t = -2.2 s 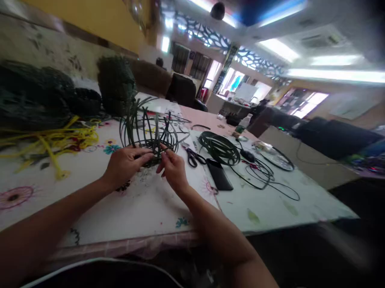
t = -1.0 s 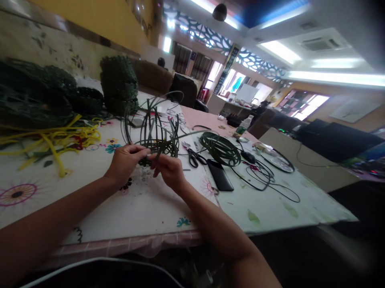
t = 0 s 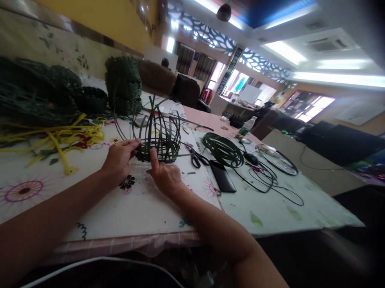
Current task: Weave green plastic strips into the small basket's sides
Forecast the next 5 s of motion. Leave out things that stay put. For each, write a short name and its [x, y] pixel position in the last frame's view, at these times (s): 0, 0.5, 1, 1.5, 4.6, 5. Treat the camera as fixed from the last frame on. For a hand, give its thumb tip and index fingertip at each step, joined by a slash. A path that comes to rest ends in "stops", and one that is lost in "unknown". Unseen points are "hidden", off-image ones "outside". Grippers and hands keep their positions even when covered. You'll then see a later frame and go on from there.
small unfinished green woven basket: [156, 144] [157, 140] [157, 141] [158, 140] [147, 141] [151, 140]
left hand: [142, 139]/[143, 144] [154, 150]/[150, 139] [156, 154]/[151, 142] [156, 155]/[152, 145] [131, 141]/[133, 138] unknown
right hand: [151, 167]/[152, 149] [160, 154]/[164, 143] [157, 155]/[167, 140] [160, 153]/[166, 144] [153, 161]/[168, 143] [160, 154]/[173, 139]

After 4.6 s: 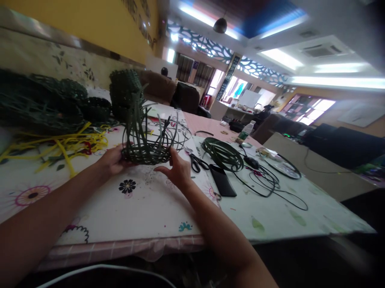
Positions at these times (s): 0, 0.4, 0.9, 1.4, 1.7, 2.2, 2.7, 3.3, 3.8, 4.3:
small unfinished green woven basket: [148, 146] [151, 146] [154, 147] [155, 146] [157, 146] [157, 148] [157, 148] [156, 149] [156, 145] [154, 141]
right hand: [153, 166]/[168, 149] [160, 159]/[173, 145] [161, 159]/[174, 148] [162, 157]/[174, 150] [161, 157]/[174, 147] [159, 158]/[172, 147] [161, 157]/[173, 146] [154, 159]/[163, 152] [168, 155]/[170, 144] [181, 148]/[181, 142]

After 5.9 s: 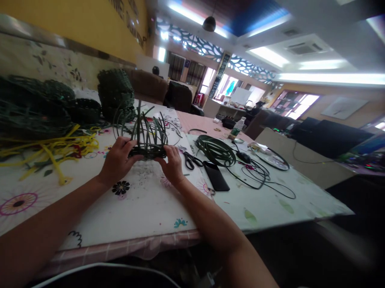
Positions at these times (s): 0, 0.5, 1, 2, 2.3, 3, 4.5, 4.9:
small unfinished green woven basket: [148, 144] [149, 144] [148, 145] [141, 147] [142, 145] [140, 152] [140, 148] [140, 148]
left hand: [143, 154]/[140, 142] [144, 155]/[142, 141] [140, 155]/[142, 150] [141, 158]/[138, 158] unknown
right hand: [156, 155]/[159, 148] [153, 157]/[158, 149] [161, 153]/[162, 156] [158, 161]/[152, 164] [155, 158]/[154, 161] [156, 157]/[156, 162] [152, 158]/[154, 159] [152, 157]/[154, 153]

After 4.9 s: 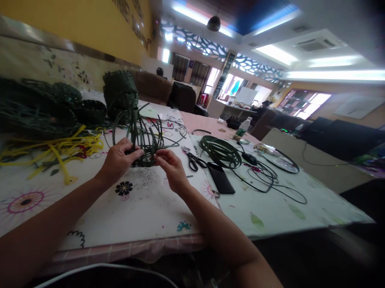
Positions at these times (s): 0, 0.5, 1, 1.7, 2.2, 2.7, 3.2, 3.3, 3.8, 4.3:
small unfinished green woven basket: [143, 149] [142, 148] [144, 148] [145, 152] [145, 153] [143, 150] [144, 150] [144, 149] [145, 148] [151, 145]
left hand: [143, 151]/[140, 153] [142, 149]/[138, 154] [143, 149]/[138, 154] [148, 155]/[144, 159] [146, 152]/[142, 158] [142, 148]/[135, 156] [143, 148]/[134, 155] [143, 149]/[132, 156] [141, 146]/[135, 152] [145, 153]/[148, 148]
right hand: [155, 157]/[157, 154] [156, 157]/[155, 154] [151, 162]/[157, 165] [153, 161]/[150, 157] [152, 161]/[149, 160] [149, 164]/[145, 150] [143, 170]/[138, 155] [143, 169]/[137, 154] [143, 167]/[135, 159] [145, 167]/[138, 160]

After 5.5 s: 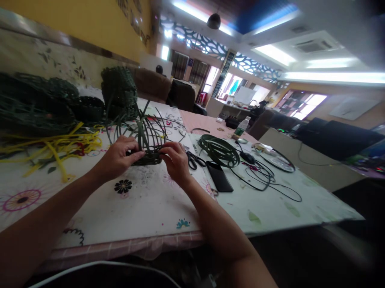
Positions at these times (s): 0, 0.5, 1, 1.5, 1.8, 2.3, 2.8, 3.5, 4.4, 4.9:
left hand: [146, 152]/[137, 158] [147, 154]/[136, 160] [155, 160]/[146, 168] [153, 159]/[148, 165] [153, 158]/[148, 164] [152, 158]/[148, 162] [152, 157]/[149, 161] [152, 156]/[148, 161] [138, 145]/[132, 152] [136, 141]/[131, 149]
right hand: [160, 152]/[158, 152] [163, 150]/[165, 152] [157, 151]/[162, 157] [171, 148]/[173, 156] [173, 148]/[175, 156] [172, 146]/[176, 153] [172, 147]/[177, 152] [171, 149]/[171, 155] [153, 158]/[151, 150] [149, 161]/[148, 149]

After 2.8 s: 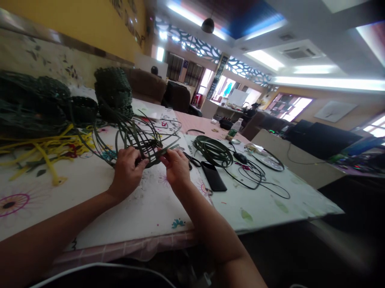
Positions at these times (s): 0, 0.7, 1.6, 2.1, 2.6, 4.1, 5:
left hand: [147, 158]/[144, 162] [147, 158]/[143, 162] [133, 146]/[127, 154] [130, 142]/[126, 150] [122, 137]/[127, 133] [139, 150]/[137, 154] [140, 150]/[139, 157]
right hand: [167, 148]/[172, 153] [165, 150]/[166, 156] [149, 160]/[146, 151] [144, 163]/[143, 150] [147, 162]/[147, 147] [156, 158]/[154, 162] [159, 154]/[168, 156]

